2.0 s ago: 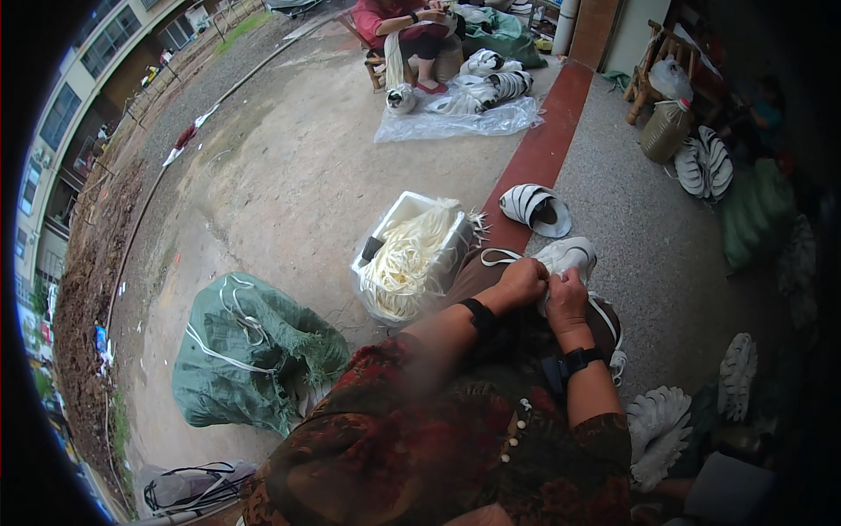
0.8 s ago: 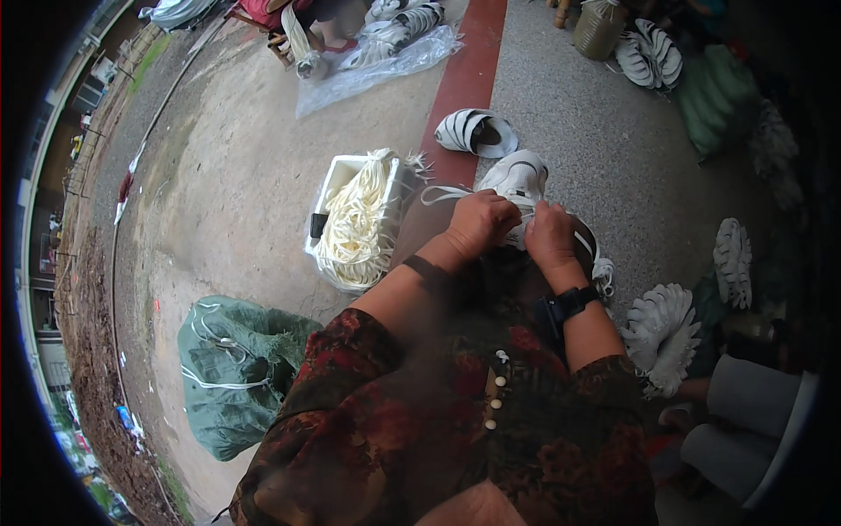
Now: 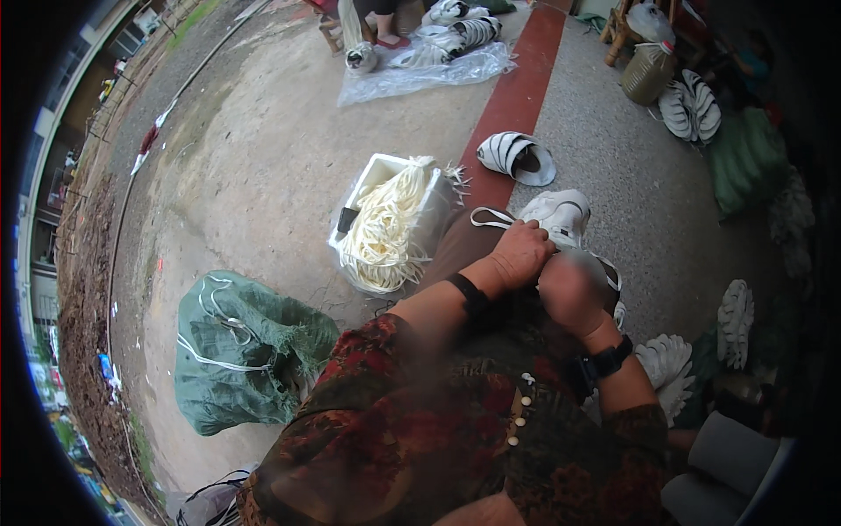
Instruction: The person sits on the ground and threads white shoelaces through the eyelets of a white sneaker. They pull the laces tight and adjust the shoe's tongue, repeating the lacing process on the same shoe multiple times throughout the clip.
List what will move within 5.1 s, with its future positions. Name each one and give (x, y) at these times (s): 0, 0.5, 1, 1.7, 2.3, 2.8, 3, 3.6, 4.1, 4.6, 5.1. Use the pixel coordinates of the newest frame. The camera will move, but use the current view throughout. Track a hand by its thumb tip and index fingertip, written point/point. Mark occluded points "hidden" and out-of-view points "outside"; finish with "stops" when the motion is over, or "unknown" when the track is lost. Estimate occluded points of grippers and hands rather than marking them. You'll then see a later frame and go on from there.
white shoelace: (562, 239) (571, 249) (570, 247) (570, 247) (580, 256) (556, 240) (556, 240) (558, 236) (554, 237) (556, 249) (558, 247)
left hand: (544, 261)/(542, 255) (544, 264)/(541, 257) (541, 251)/(540, 249) (546, 253)/(550, 248) (575, 252)/(576, 247) (533, 242)/(533, 248) (540, 250)/(537, 259) (547, 209)/(548, 214) (544, 241)/(538, 221) (538, 257)/(540, 247) (540, 256)/(542, 249)
right hand: (545, 286)/(545, 286) (588, 267)/(583, 267) (587, 272)/(583, 267) (587, 270)/(584, 268) (586, 272)/(582, 267) (563, 260)/(566, 260) (562, 263)/(567, 264) (561, 259)/(562, 258) (568, 259)/(568, 255) (562, 260)/(565, 257) (556, 257)/(562, 255)

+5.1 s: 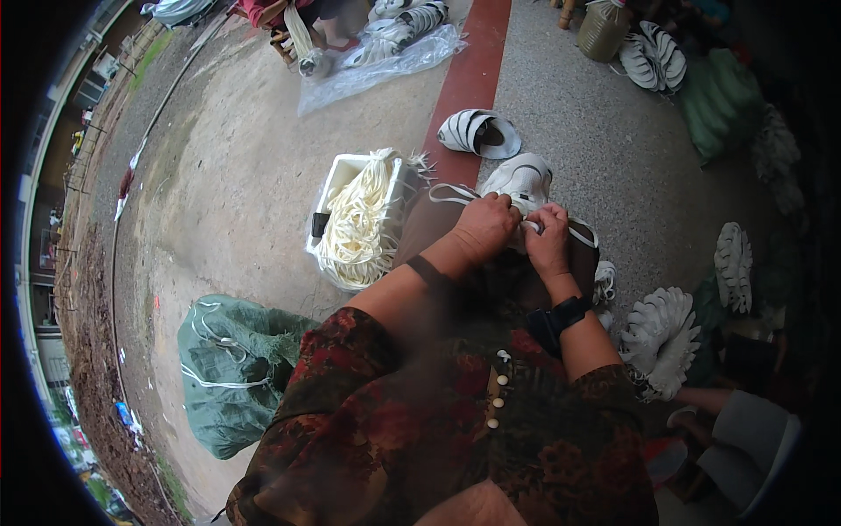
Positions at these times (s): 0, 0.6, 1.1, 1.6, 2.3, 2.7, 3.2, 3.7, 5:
white sneaker upper: (520, 191) (524, 196) (514, 210) stops
left hand: (506, 226)/(507, 220) (511, 191)/(508, 200) (386, 196)/(382, 189) (502, 207)/(503, 201) (503, 209)/(494, 214) (503, 202)/(492, 206) (427, 191)/(428, 178) (495, 217)/(497, 199) (406, 201)/(405, 200)
right hand: (524, 225)/(530, 222) (549, 200)/(545, 209) (631, 266)/(636, 258) (536, 216)/(540, 224) (558, 209)/(556, 210) (542, 210)/(544, 222) (605, 237)/(608, 234) (530, 235)/(539, 213) (604, 252)/(602, 247)

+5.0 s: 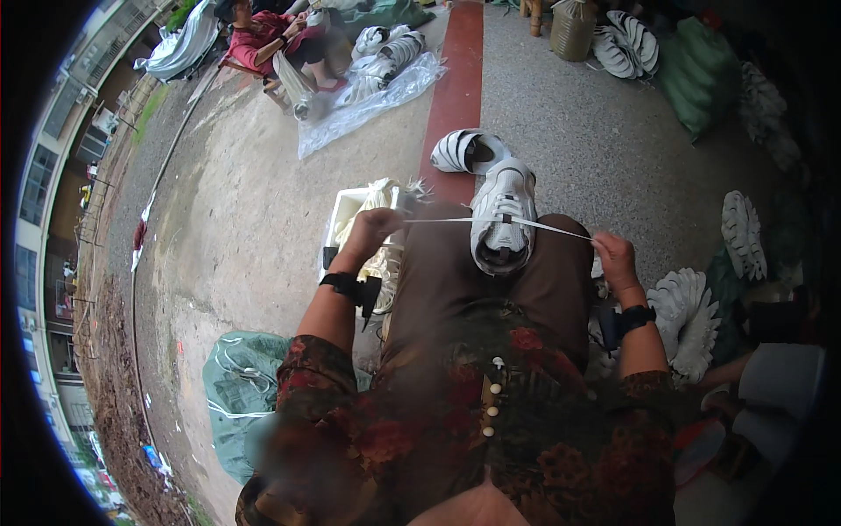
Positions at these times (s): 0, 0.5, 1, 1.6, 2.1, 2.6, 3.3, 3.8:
left hand: (402, 224)/(401, 224) (323, 276)/(325, 277) (435, 251)/(433, 255) (479, 218)/(481, 218) (483, 216)/(483, 219) (521, 226)/(517, 230) (471, 247)/(465, 246) (476, 215)/(476, 212)
right hand: (597, 242)/(595, 237) (653, 317)/(652, 317) (555, 251)/(561, 257) (532, 222)/(540, 226) (530, 218)/(540, 224) (530, 230)/(531, 226) (525, 229)/(528, 228) (500, 232)/(497, 234)

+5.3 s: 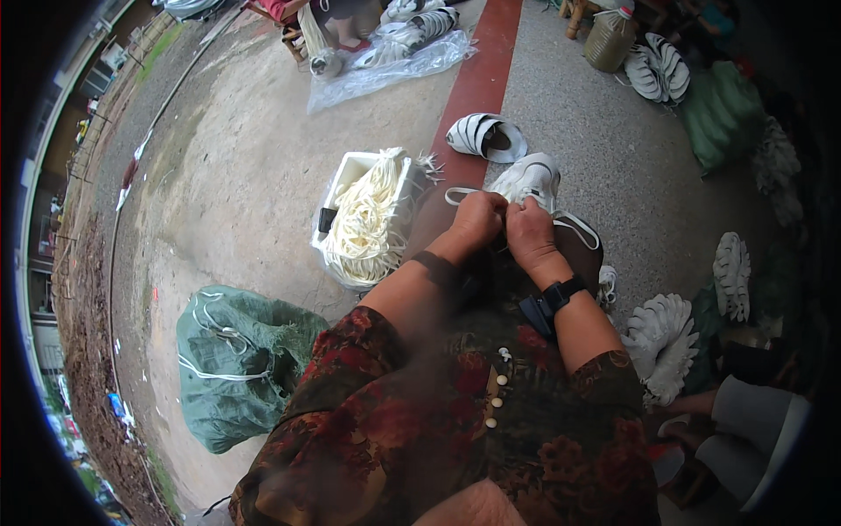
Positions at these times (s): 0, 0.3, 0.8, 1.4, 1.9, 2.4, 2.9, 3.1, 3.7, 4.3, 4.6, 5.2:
white sneaker upper: (528, 187) (537, 202) (553, 203) (553, 207) (553, 207) (553, 207) (553, 207) (553, 207) (554, 202) (554, 204) (549, 207) (520, 203)
white shoelace: (534, 196) (537, 216) (537, 219) (523, 218) (521, 217) (530, 219) (531, 215) (531, 215) (532, 213) stops
left hand: (502, 211)/(501, 210) (509, 223)/(503, 213) (498, 226)/(498, 223) (381, 209)/(379, 212) (365, 215)/(360, 213) (522, 248)/(518, 250) (537, 246)/(528, 247) (536, 245)/(529, 246) (534, 237)/(527, 240) (532, 232)/(530, 232) (491, 233)/(485, 235) (478, 194)/(481, 194)
right hand: (514, 215)/(517, 214) (606, 235)/(609, 231) (613, 233)/(614, 234) (614, 276)/(616, 276) (642, 288)/(643, 290) (556, 233)/(558, 239) (555, 228)/(555, 231) (553, 227)/(555, 230) (547, 224)/(553, 230) (541, 232)/(544, 235) (539, 233)/(544, 238) (510, 231)/(508, 239)

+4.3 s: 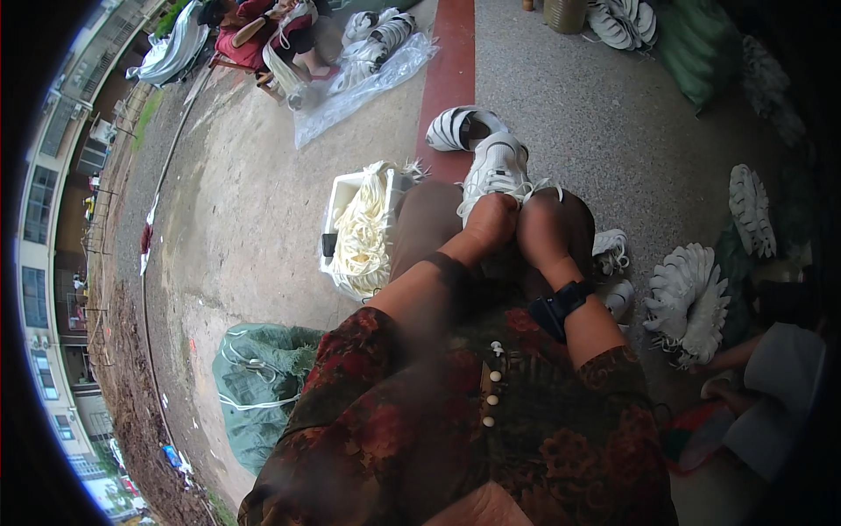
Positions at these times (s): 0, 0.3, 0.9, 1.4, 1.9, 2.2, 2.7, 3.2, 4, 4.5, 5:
white sneaker upper: (498, 180) (491, 185) (452, 189) (441, 188) (445, 183) (447, 189) (461, 184) (446, 190) (543, 166) (471, 174) hidden
white shoelace: (502, 188) (498, 192) (496, 191) (499, 188) (504, 185) (502, 198) (505, 192) (528, 138) (617, 145) (506, 178) hidden
stack of white sneaker uppers: hidden hidden hidden hidden hidden hidden hidden (478, 188) (491, 185) (415, 152) (492, 185)
left hand: (512, 213)/(512, 213) (469, 224)/(465, 227) (443, 190)/(446, 189) (473, 199)/(473, 195) (485, 215)/(476, 212) (482, 215)/(475, 205) (479, 204)/(468, 184) (437, 175)/(443, 173) (486, 223)/(489, 220) (415, 200)/(405, 191) (499, 248)/(501, 236)
right hand: (521, 211)/(525, 213) (520, 212)/(526, 216) (487, 217)/(486, 225) (489, 218)/(485, 216) (494, 215)/(489, 219) (497, 264)/(503, 266) (501, 252)/(498, 246) (525, 217)/(529, 200) (582, 202)/(593, 186) (499, 237)/(490, 229) (539, 186)/(546, 176)

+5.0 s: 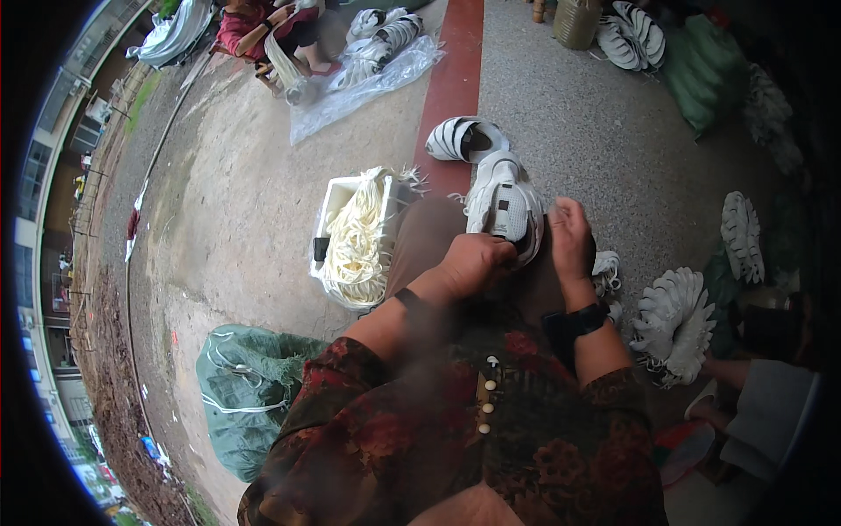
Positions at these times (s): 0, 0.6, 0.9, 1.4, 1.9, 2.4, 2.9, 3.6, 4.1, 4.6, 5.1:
stack of white sneaker uppers: (505, 206) (502, 189) (503, 209) (500, 202) (500, 202) (500, 202) (500, 202) (500, 202) (500, 202) (504, 209) (502, 210)
white shoelace: hidden hidden hidden hidden (376, 202) (388, 254) (475, 259) (455, 246) (506, 241) (495, 203) (500, 193)
left hand: (504, 270)/(508, 258) (512, 223)/(507, 195) (490, 213)/(484, 191) (380, 228)/(373, 212) (378, 217)/(377, 209) (389, 220)/(392, 218) (461, 252)/(466, 240) (383, 243)/(379, 245) (502, 244)/(504, 237) (489, 206)/(487, 202) (490, 194)/(485, 192)
right hand: (550, 211)/(557, 201) (517, 228)/(534, 198) (540, 230)/(550, 203) (577, 234)/(588, 217) (577, 235)/(584, 216) (573, 232)/(583, 215) (482, 255)/(477, 253) (540, 245)/(542, 250) (506, 245)/(516, 246) (511, 200)/(520, 193) (507, 197)/(514, 190)

